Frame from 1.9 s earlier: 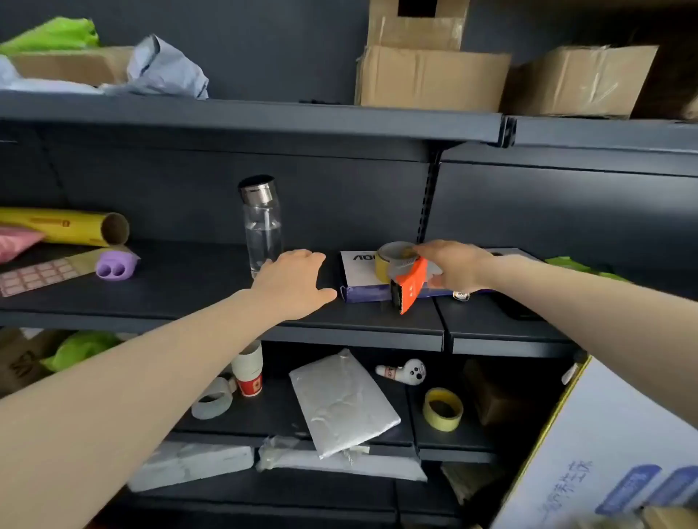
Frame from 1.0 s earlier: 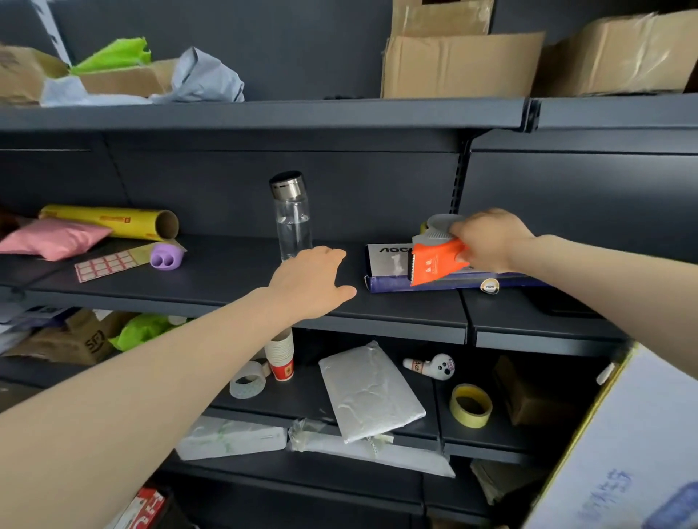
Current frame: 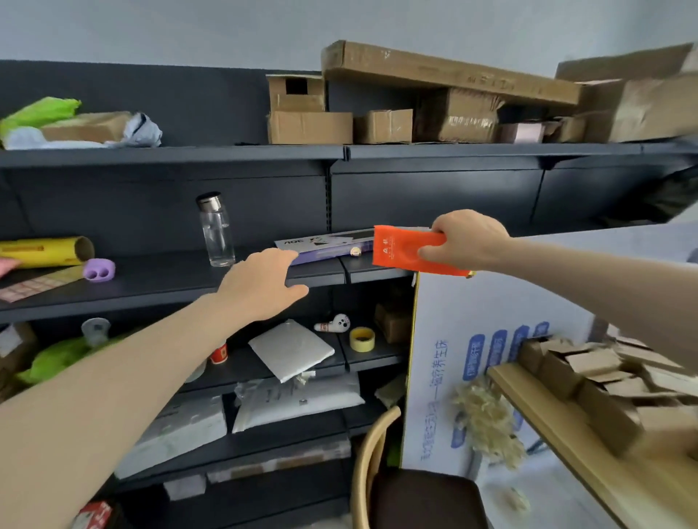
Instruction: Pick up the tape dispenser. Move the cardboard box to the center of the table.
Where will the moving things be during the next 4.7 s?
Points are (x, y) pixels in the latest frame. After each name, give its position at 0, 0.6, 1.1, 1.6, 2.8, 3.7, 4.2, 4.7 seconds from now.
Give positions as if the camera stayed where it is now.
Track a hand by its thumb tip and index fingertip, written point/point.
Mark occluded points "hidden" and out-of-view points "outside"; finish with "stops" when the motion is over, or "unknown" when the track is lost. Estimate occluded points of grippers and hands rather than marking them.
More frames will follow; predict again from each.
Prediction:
orange tape dispenser: (417, 250) (639, 336) outside hidden hidden outside outside outside
left hand: (308, 282)/(296, 248) (440, 343)/(419, 280) outside outside outside outside outside outside
right hand: (416, 244)/(436, 243) (637, 327)/(669, 319) outside unknown

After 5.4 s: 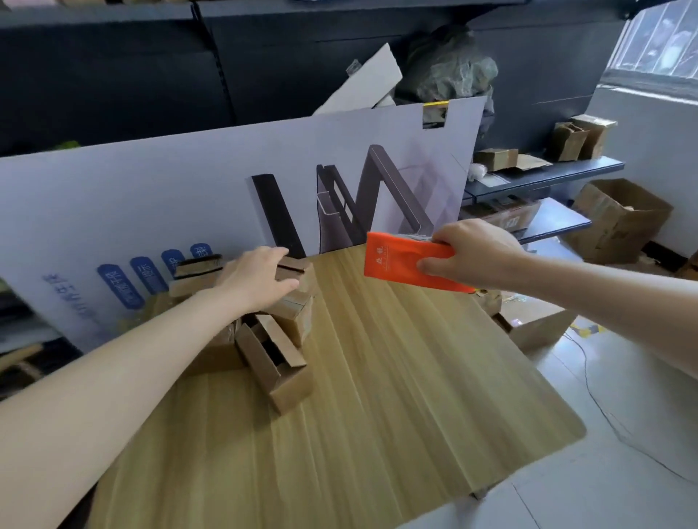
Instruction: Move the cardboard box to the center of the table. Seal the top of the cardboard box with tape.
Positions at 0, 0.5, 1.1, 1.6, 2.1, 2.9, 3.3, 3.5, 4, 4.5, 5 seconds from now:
orange tape dispenser: (414, 263) (404, 282) (377, 278) (405, 267) (452, 267) (498, 238) (468, 222) (463, 220) (453, 217) (451, 210) (449, 221)
small brown cardboard box: (274, 362) (274, 362) (278, 362) (317, 363) (416, 350) (424, 348) stops
left hand: (299, 277)/(288, 245) (290, 326)/(272, 306) (300, 336)/(245, 342) (340, 375)/(301, 346) (412, 371)/(414, 325) (444, 209)/(444, 215) (431, 210)/(429, 202) (417, 205)/(420, 200) (406, 204)/(411, 204) (401, 202)/(401, 203) (374, 228)/(382, 220)
right hand: (416, 258)/(438, 258) (409, 278)/(424, 281) (383, 274)/(394, 274) (410, 263)/(418, 264) (457, 263)/(465, 263) (511, 240)/(510, 246) (477, 227)/(489, 228) (472, 223)/(476, 222) (464, 221)/(473, 221) (456, 212)/(466, 212) (451, 216)/(463, 223)

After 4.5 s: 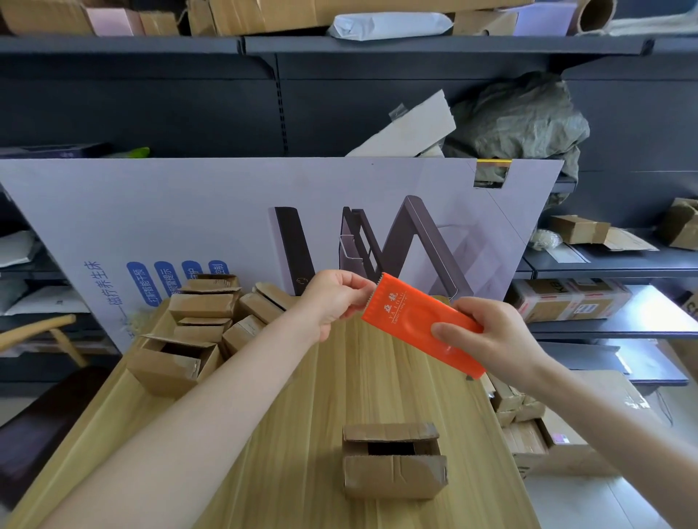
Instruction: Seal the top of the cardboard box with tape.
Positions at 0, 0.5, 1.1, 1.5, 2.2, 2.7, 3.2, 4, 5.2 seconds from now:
orange tape dispenser: (423, 324) (421, 337) (444, 424) (438, 431) (426, 433) (423, 434) (422, 433) (431, 432) (458, 451)
left hand: (375, 289)/(374, 291) (343, 309)/(350, 304) (312, 411)/(313, 409) (323, 429)/(326, 430) (326, 445)/(328, 447) (333, 444)/(332, 447) (352, 436)/(341, 436) (388, 414)/(385, 433) (414, 436)/(387, 428)
right hand: (433, 326)/(440, 335) (423, 331)/(440, 344) (433, 410)/(459, 422) (422, 419)/(450, 424) (413, 426)/(437, 424) (410, 422)/(435, 421) (410, 422)/(436, 422) (422, 421)/(450, 425) (448, 435)/(458, 437)

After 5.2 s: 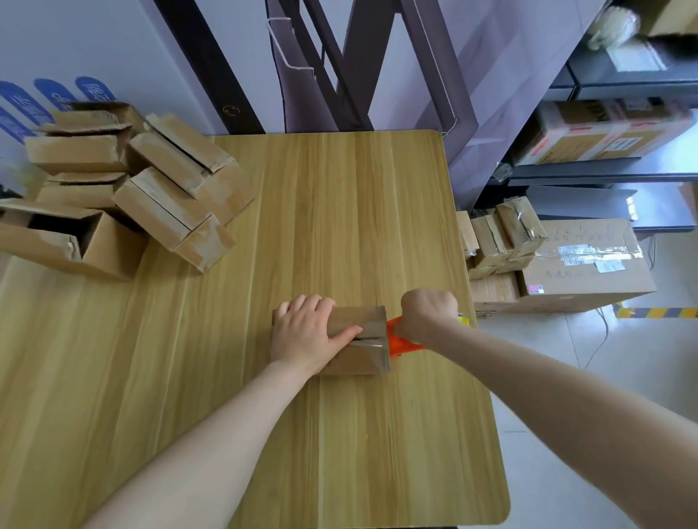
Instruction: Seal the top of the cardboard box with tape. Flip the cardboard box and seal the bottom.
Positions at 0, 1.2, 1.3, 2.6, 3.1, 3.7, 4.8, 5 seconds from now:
orange tape dispenser: (412, 336) (411, 263) (397, 276) hidden (453, 256) (427, 394) (392, 365) (393, 354)
small brown cardboard box: (333, 340) (196, 486) (196, 486) (196, 486) (196, 486) (196, 486) (263, 399) (265, 410)
left hand: (358, 325)/(331, 309) (209, 27)/(306, 79) (213, 37)/(271, 51) outside (221, 66)/(230, 34) (308, 267)/(310, 275) (285, 293)/(276, 284) (300, 314)/(299, 304)
right hand: (404, 317)/(415, 321) (462, 299)/(492, 312) (459, 324)/(493, 341) unknown

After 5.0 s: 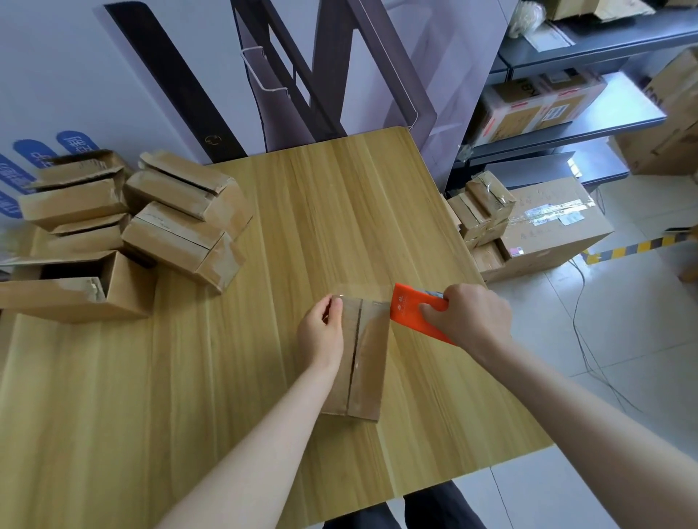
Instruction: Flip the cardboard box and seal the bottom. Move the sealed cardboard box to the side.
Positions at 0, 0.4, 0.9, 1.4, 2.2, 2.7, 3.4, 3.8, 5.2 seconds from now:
orange tape dispenser: (429, 312) (416, 299) (419, 310) (418, 303) (419, 301) (415, 304) (415, 302) (408, 293) (371, 265)
small brown cardboard box: (356, 358) (357, 356) (368, 349) (380, 342) (392, 340) (390, 341) (386, 339) (388, 358) (314, 368)
left hand: (335, 299)/(329, 294) (334, 303)/(320, 303) (329, 306)/(334, 314) (343, 309)/(312, 296) (365, 289)/(377, 290) (344, 295)/(344, 301) (348, 310)/(340, 299) (351, 353)/(319, 323) (284, 216)/(288, 215)
right hand: (426, 298)/(451, 313) (414, 284)/(435, 293) (417, 294)/(438, 312) (429, 275)/(431, 312) (430, 273)/(426, 308) (426, 275)/(422, 310) (423, 274)/(420, 309) (418, 270)/(418, 306) (383, 252)/(401, 281)

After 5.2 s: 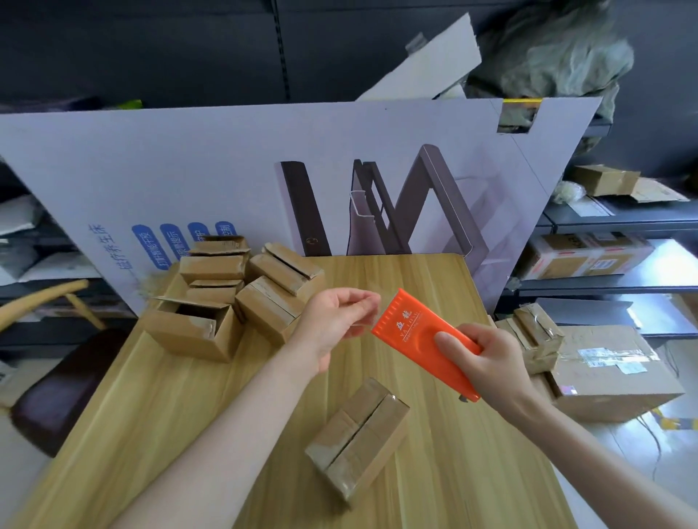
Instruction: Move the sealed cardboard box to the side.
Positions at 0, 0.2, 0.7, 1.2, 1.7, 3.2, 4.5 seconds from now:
orange tape dispenser: (428, 344) (418, 338) (426, 356) (480, 441) (452, 437) (436, 393) (434, 400)
small brown cardboard box: (358, 440) (358, 440) (358, 440) (358, 440) (358, 440) (390, 442) (399, 435)
left hand: (378, 300)/(380, 300) (373, 296)/(372, 297) (329, 300)/(341, 294) (359, 369)/(361, 360) (359, 381)/(363, 377) (359, 393)/(358, 396) (382, 395)/(398, 384)
right hand: (437, 336)/(447, 359) (426, 330)/(438, 352) (433, 346)/(451, 371) (480, 419)/(503, 447) (453, 420)/(471, 446) (441, 376)/(453, 409) (448, 376)/(440, 406)

